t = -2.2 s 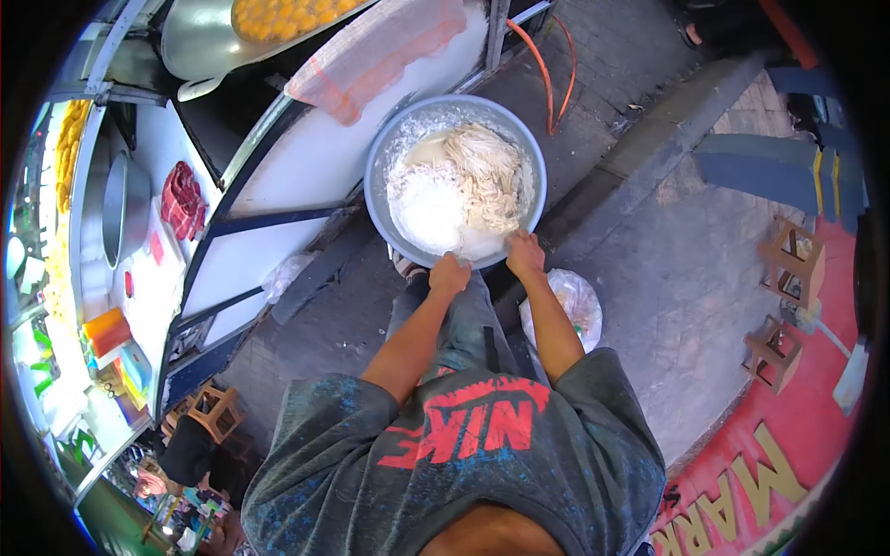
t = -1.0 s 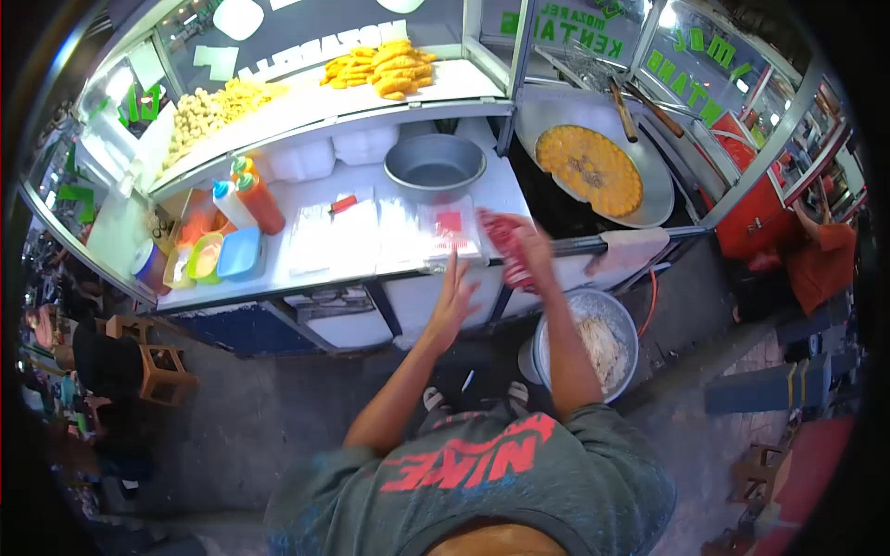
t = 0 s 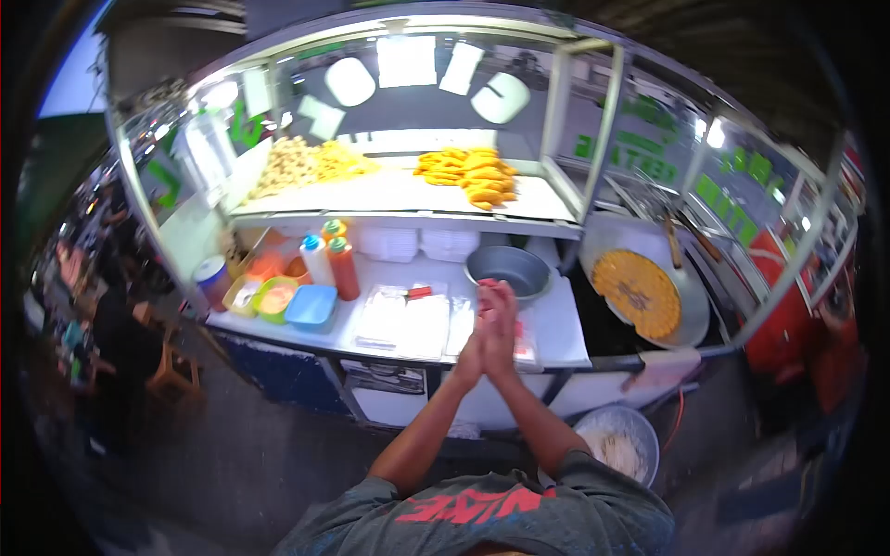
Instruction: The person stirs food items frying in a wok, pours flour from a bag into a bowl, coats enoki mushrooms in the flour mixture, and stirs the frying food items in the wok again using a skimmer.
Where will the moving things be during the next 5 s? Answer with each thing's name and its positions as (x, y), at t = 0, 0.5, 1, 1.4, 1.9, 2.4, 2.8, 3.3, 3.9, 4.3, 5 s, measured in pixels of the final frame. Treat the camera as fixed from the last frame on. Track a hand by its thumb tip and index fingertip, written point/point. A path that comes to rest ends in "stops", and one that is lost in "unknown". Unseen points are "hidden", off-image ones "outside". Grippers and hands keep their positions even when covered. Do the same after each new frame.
red checkered cloth: (489, 295) (644, 9) (601, 189) (554, 336) stops
empty gray bowl: (508, 271) (508, 271) (508, 271) (508, 271) (507, 266) (273, 126) (203, 62) hidden hidden hidden hidden
left hand: (483, 319)/(491, 301) (442, 371)/(437, 357) (447, 519)/(448, 521) (408, 461)/(405, 460) (390, 520)/(391, 522) (282, 474)/(286, 474) (268, 465)/(270, 467) (251, 461)/(254, 464) (245, 388)/(262, 390) (347, 453)/(358, 461) (491, 499)/(483, 501)
right hand: (488, 313)/(487, 292) outside (602, 183)/(608, 172) (543, 306)/(542, 279) (540, 282)/(536, 282) (288, 143)/(271, 124) (186, 65)/(185, 53) (199, 50)/(197, 45) (170, 316)/(164, 300) (458, 502)/(463, 502) outside

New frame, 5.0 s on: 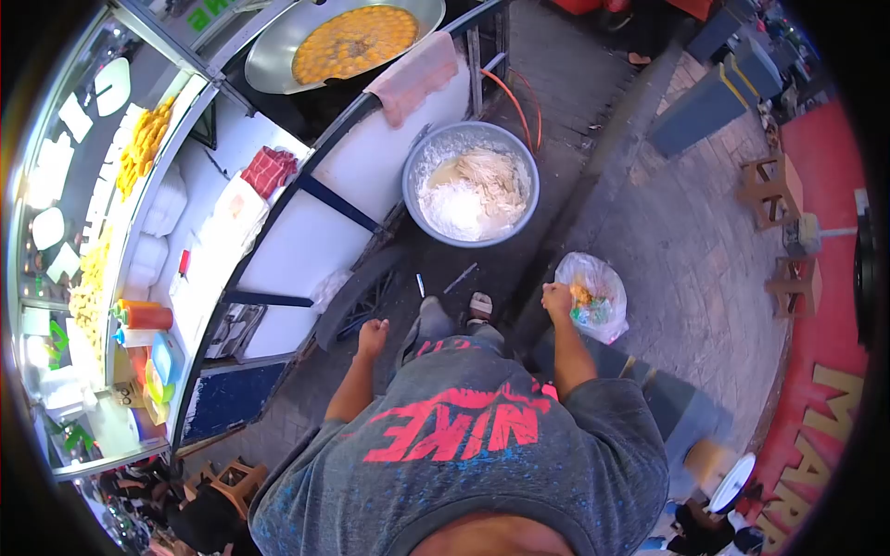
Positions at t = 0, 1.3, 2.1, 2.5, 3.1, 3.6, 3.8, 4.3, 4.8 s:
wire skimmer with wooden handle: hidden outside outside outside (377, 11) outside outside (372, 14) (397, 5)
left hand: (384, 321)/(384, 328) (536, 284)/(538, 292) (497, 236)/(496, 240) (570, 255)/(578, 257) (594, 218)/(597, 224) (539, 185)/(546, 186) (558, 210)/(562, 212) (608, 202)/(615, 202) (568, 206)/(573, 211)
right hand: (543, 289)/(545, 293) outside (513, 4)/outside outside (408, 27)/(398, 27) outside outside (399, 33)/(394, 34) (442, 17)/(417, 11)

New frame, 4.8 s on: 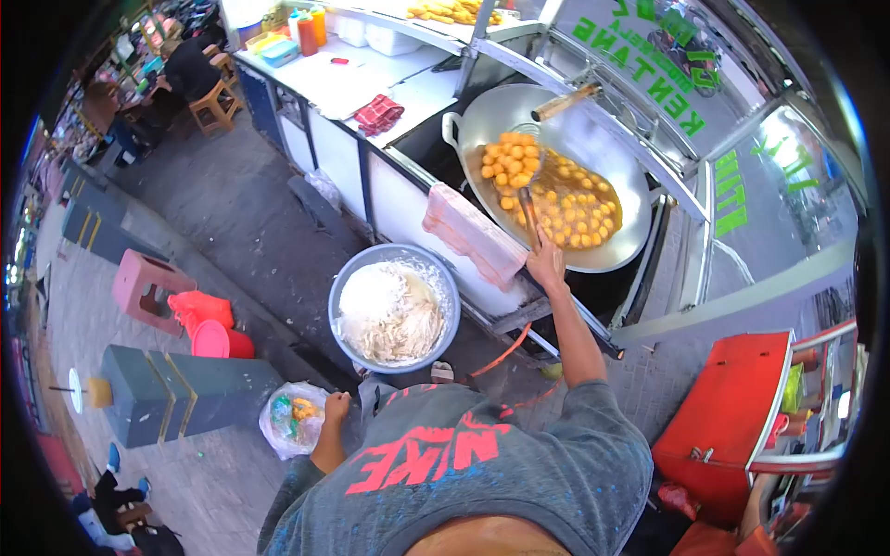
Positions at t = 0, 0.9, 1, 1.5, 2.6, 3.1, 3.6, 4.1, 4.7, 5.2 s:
wire skimmer with wooden handle: (523, 190) (576, 204) (544, 184) (524, 196) (545, 181) (526, 206) (619, 225) (546, 184) (526, 218) (629, 223)
left hand: (345, 390)/(345, 397) (349, 430)/(348, 431) (349, 425)/(349, 426) (357, 384)/(357, 390) (354, 433)/(354, 435) (360, 389)/(361, 399) (349, 399)/(350, 398) (351, 429)/(350, 431) (360, 391)/(358, 390) (357, 395)/(356, 395)
right hand: (535, 253)/(541, 224) (563, 231)/(570, 225) (532, 215)/(536, 213) (534, 253)/(536, 228) (535, 214)/(537, 209) (542, 273)/(543, 245) (627, 291)/(632, 262) (532, 212)/(536, 210) (545, 291)/(544, 261) (633, 275)/(640, 250)

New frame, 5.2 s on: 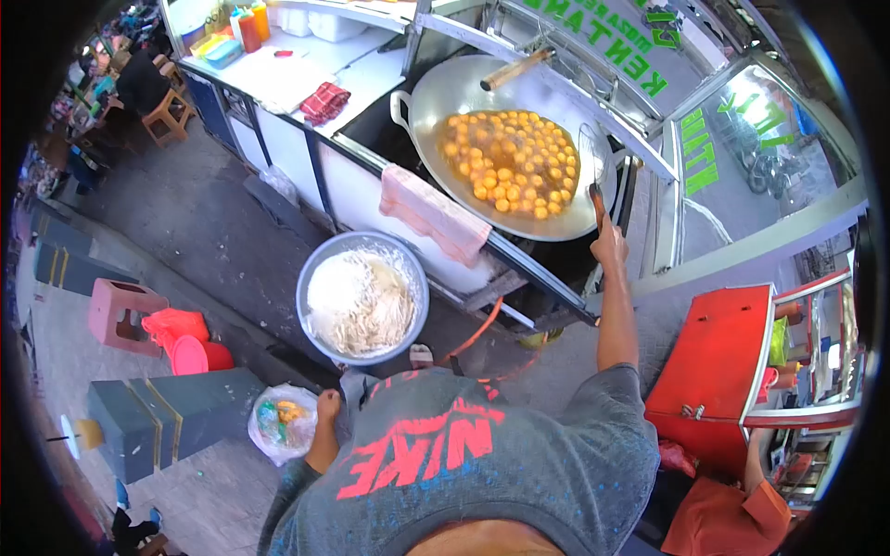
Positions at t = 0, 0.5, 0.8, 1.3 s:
wire skimmer with wooden handle: (594, 188) (489, 141) (472, 160) (550, 204)
left hand: (336, 391)/(335, 391) (335, 426)/(335, 428) (317, 394)/(319, 400) (315, 372)/(319, 378)
right hand: (602, 241)/(607, 215) (485, 179)/(486, 175) (487, 212)/(489, 188) (564, 278)/(568, 244)

